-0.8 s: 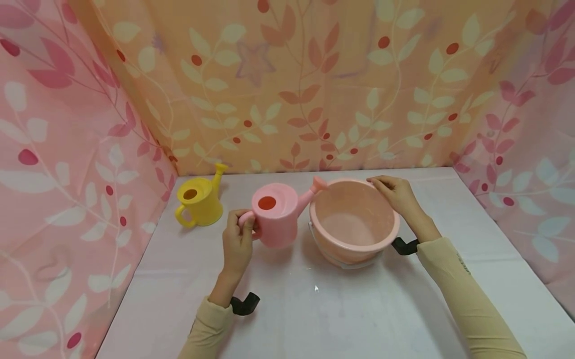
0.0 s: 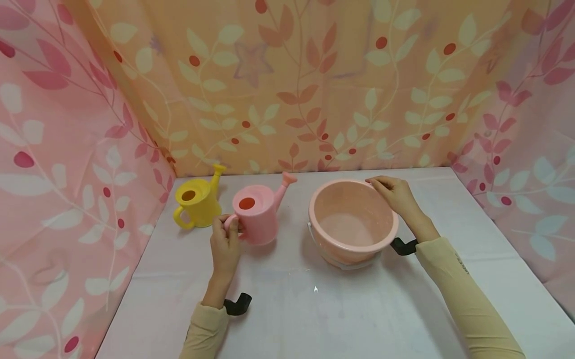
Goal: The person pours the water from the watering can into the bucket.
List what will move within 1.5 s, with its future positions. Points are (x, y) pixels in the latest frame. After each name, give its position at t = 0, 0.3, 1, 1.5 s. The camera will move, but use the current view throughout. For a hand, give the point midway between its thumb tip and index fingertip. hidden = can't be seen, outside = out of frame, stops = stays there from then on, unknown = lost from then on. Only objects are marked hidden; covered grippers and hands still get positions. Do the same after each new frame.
pink watering can: (256, 215) (250, 215) (238, 216) (231, 216)
left hand: (234, 219) (229, 220) (218, 223) (213, 224)

